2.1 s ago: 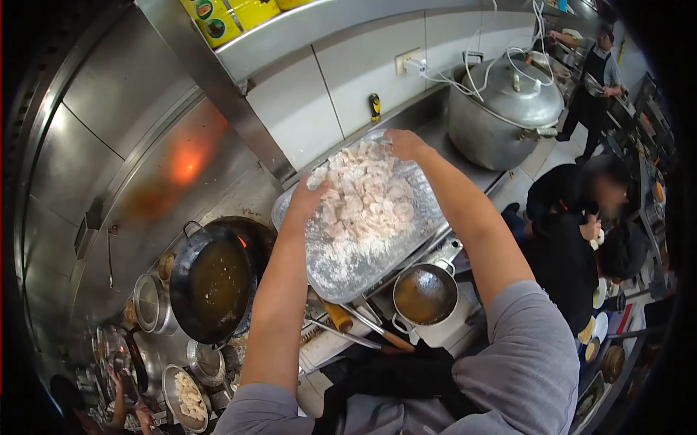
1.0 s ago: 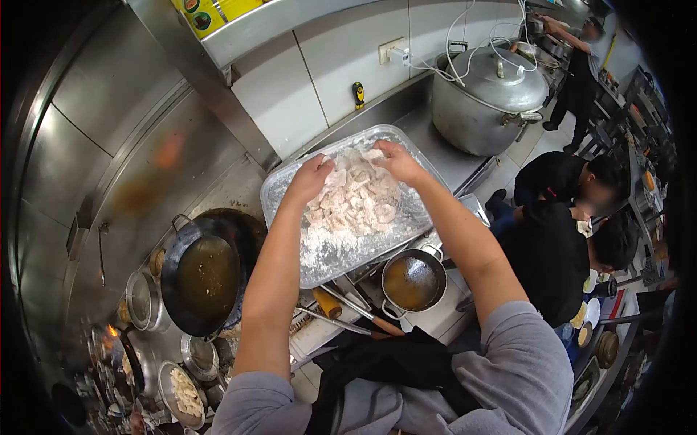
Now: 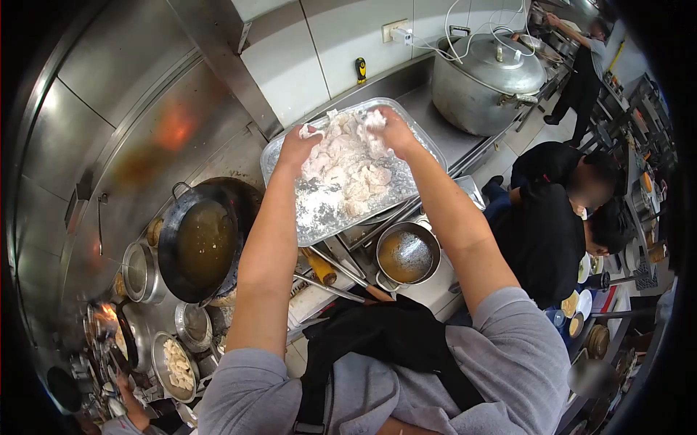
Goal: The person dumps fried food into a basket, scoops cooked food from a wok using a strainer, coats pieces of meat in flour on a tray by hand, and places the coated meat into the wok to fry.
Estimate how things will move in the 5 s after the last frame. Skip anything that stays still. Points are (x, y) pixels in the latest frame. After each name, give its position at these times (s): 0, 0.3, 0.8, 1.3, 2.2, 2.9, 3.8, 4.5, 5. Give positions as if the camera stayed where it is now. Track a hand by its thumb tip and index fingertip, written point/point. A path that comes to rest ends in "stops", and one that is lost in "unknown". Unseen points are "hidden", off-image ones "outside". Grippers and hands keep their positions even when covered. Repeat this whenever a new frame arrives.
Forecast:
flour-coated meat pieces: (348, 156) (345, 160) (326, 168) (255, 204) (153, 284) (347, 159) (328, 156) (191, 256) (167, 267)
left hand: (314, 133)/(304, 127) (303, 159)/(294, 152) (204, 259)/(199, 257) (163, 300)/(159, 298) (114, 293)/(100, 277) (306, 155)/(284, 136) (312, 122)/(309, 120) (195, 265)/(193, 257) (122, 254)/(114, 223)
right hand: (371, 123)/(374, 114) (376, 148)/(373, 135) (349, 160)/(356, 138) (263, 156)/(265, 150) (163, 208)/(153, 207) (367, 120)/(377, 107) (319, 134)/(324, 124) (202, 257)/(197, 255) (243, 148)/(220, 143)

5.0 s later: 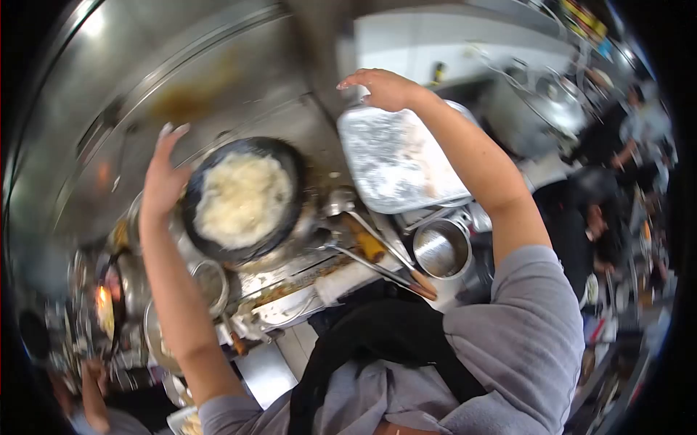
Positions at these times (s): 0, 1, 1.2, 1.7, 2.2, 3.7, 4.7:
flour-coated meat pieces: (242, 199) (432, 145) (424, 137) (429, 139) (445, 124) (434, 156) (418, 128)
left hand: (183, 170)/(186, 128) (417, 136)/(421, 130) (401, 118)/(400, 113) (425, 113)/(412, 107) (372, 126)/(364, 125) (435, 189)/(442, 176) (431, 142)/(425, 133)
right hand: (368, 99)/(343, 87) (458, 144)/(456, 134) (448, 128)/(442, 120) (446, 133)/(442, 121) (439, 112)/(438, 109) (473, 166)/(468, 155) (424, 110)/(425, 107)

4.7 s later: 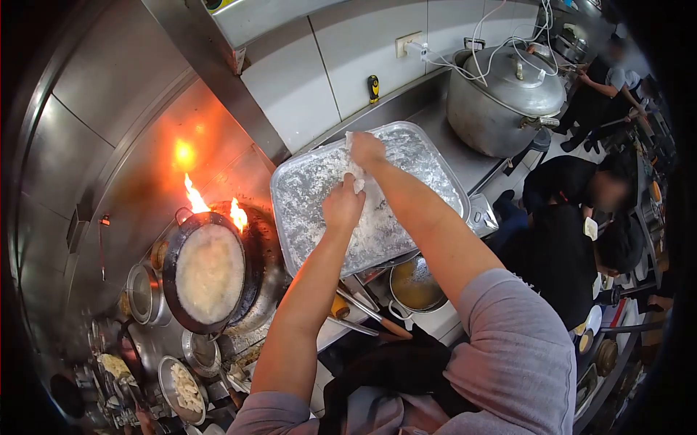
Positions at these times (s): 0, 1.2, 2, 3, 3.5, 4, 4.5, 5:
rectangular metal tray: (368, 198) (368, 198) (368, 198) (368, 198) (368, 196) (356, 205) (298, 287) (320, 345)
flour-coated meat pieces: (355, 169) (340, 164) (209, 214) stops
left hand: (361, 192)/(351, 183) (340, 167)/(332, 157) (167, 304)/(168, 303) (196, 355)/(198, 346) (303, 281)/(308, 282) (296, 298)/(304, 290) (310, 417)/(299, 403) outside
right hand: (356, 147)/(358, 141) (361, 180)/(372, 166) (259, 205)/(267, 182) (401, 311)/(402, 312) (368, 247)/(362, 237) (373, 147)/(374, 140) (337, 124)/(338, 126) (313, 216)/(293, 231)

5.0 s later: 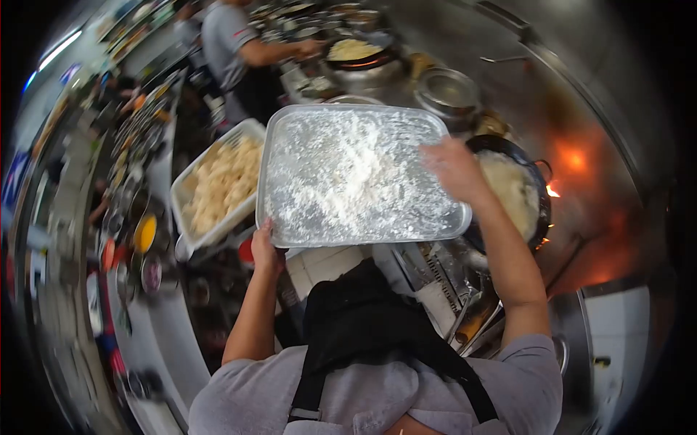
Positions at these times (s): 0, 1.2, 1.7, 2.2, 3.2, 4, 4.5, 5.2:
rectangular metal tray: (362, 176) (230, 226) (185, 257) (158, 276) hidden hidden hidden hidden
left hand: (266, 220)/(275, 215) (276, 282)/(273, 277) (155, 291)/(156, 291) (177, 295)/(184, 300) (284, 142)/(290, 155) (395, 101)/(412, 114) (401, 101)/(416, 113) (420, 106)/(430, 119)
right hand: (431, 161)/(423, 150) (382, 94)/(375, 96) (375, 107)/(369, 110) (411, 133)/(407, 137) (495, 199)/(495, 205) (452, 186)/(448, 190) (467, 187)/(462, 192) (483, 204)/(478, 205)

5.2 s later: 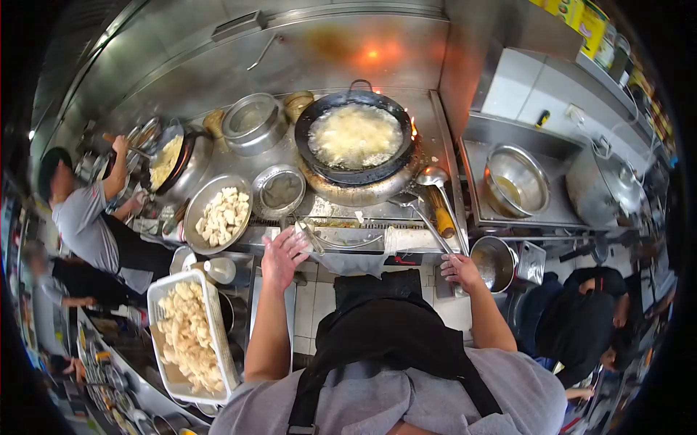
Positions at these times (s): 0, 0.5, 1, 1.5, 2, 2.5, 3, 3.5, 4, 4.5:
left hand: (264, 237)/(292, 230) (268, 190)/(272, 186) (242, 130)/(242, 130) (253, 123)/(252, 122) (247, 121)/(249, 124) (264, 142)/(259, 136) (250, 278)/(251, 277) (282, 371)/(283, 371) (268, 318)/(270, 318) (276, 346)/(277, 347)
right hand: (451, 257)/(443, 260) (432, 257)/(426, 260) (361, 232)/(359, 237) (372, 249)/(374, 252) (369, 246)/(372, 248) (340, 210)/(342, 212) (274, 197)/(273, 199) (246, 150)/(246, 146) (246, 129)/(248, 127) (266, 144)/(268, 139)

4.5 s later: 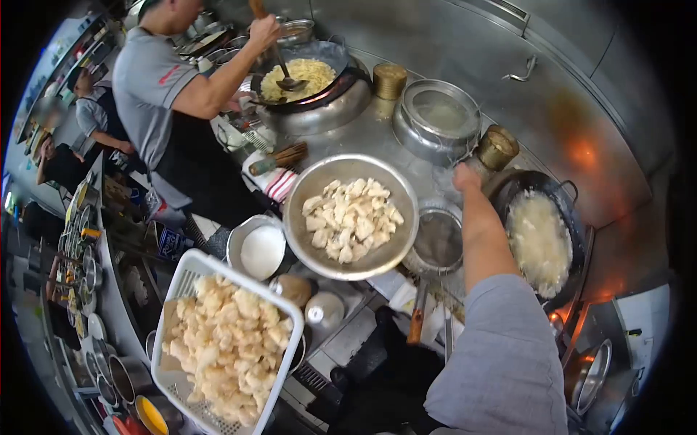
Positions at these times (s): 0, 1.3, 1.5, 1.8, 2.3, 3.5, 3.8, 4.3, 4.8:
long-handled wire mesh strainer: (439, 238) (439, 238) (439, 238) (439, 238) (482, 244) (613, 238) (579, 264) (547, 261) (555, 249)
white cloth towel: hidden (446, 428) (451, 414) (410, 379) (440, 330) stops
left hand: (313, 392)/(315, 395) (437, 412)/(446, 405) (443, 407)/(450, 404) (392, 369)/(394, 366) (344, 386)/(343, 381) (325, 388)/(326, 386) (366, 361)/(366, 354) (324, 397)/(325, 396) (377, 398)/(377, 388)
right hand: (457, 170)/(460, 165) (447, 407)/(442, 404) (443, 390)/(431, 388) (436, 425)/(432, 419) (503, 329)/(500, 329) (617, 335)/(621, 329) (601, 343)/(600, 331) (571, 337)/(566, 335) (565, 348)/(565, 340)

